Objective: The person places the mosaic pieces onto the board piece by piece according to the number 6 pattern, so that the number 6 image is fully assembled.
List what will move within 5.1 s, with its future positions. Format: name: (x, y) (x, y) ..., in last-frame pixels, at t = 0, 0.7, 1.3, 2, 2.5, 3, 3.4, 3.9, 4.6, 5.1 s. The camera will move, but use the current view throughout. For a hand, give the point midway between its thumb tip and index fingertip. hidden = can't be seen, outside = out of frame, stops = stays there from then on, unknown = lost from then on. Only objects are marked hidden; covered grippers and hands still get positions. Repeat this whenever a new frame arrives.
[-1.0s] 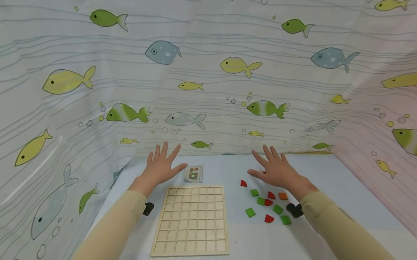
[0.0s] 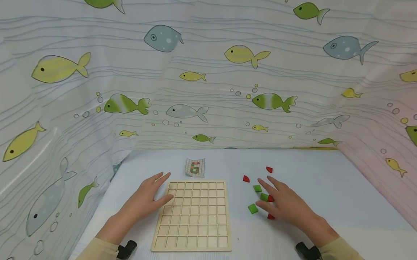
red quarter-circle tile: (270, 217) (270, 217) (270, 217) (271, 214) (271, 214) (258, 200) (237, 196) (219, 192) (206, 191) (205, 192)
left hand: (167, 185) (159, 212) (159, 218) stops
right hand: (255, 193) (263, 209) (266, 218) (266, 215) (266, 217) (253, 205) (232, 199) (214, 194) (202, 197) (201, 198)

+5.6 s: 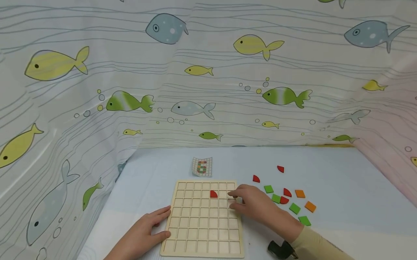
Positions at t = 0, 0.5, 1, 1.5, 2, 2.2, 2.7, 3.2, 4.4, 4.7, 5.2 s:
orange square tile: (311, 207) (311, 207) (311, 207) (311, 207) (310, 206) (311, 206) (310, 204) (305, 198) (249, 188) (238, 185) (228, 184)
right hand: (226, 202) (256, 203) (279, 205) (297, 203) (304, 204) (305, 206) (304, 205) (297, 201) (243, 192) (233, 190) (222, 190)

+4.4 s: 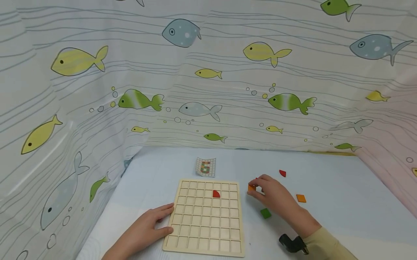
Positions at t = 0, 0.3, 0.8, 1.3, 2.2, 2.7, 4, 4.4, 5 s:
orange square tile: (251, 188) (241, 186) (231, 184) (219, 186) (208, 191) stops
right hand: (245, 192) (236, 190) (225, 189) (213, 191) (201, 196) (201, 196) (246, 195) (263, 191) (282, 178)

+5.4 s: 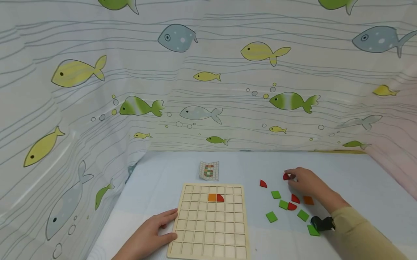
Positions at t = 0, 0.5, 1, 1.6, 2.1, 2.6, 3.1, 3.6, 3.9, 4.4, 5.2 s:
red quarter-circle tile: (286, 177) (285, 179) (282, 179) (270, 179) (257, 183) (240, 186) (226, 190) (216, 193) (210, 195) (204, 197) (203, 198)
right hand: (284, 179) (283, 183) (281, 183) (268, 183) (256, 187) (238, 190) (224, 193) (214, 196) (208, 197) (203, 201) (200, 202)

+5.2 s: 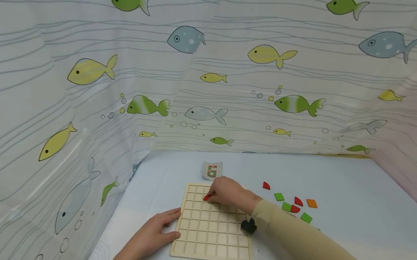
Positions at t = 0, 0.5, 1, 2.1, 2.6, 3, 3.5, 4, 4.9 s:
green square tile: (275, 219) (275, 219) (275, 219) (275, 219) (275, 219) (275, 219) (276, 219) (275, 218) (262, 210)
right hand: (204, 202) (210, 197) (230, 198) (269, 208) (271, 215) (272, 220) (271, 223) (271, 221) (258, 213)

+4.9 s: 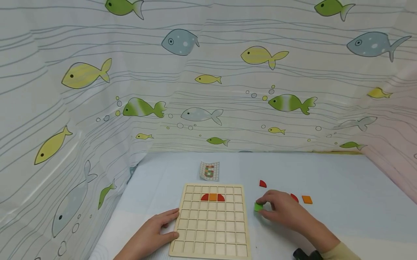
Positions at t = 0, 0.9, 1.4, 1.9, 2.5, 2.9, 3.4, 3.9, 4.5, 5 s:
green square tile: (259, 207) (236, 202) (224, 203) (211, 204) (203, 204) stops
right hand: (255, 211) (232, 206) (219, 205) (206, 206) (198, 208) (199, 210) (205, 206) (215, 205) (234, 199) (260, 195)

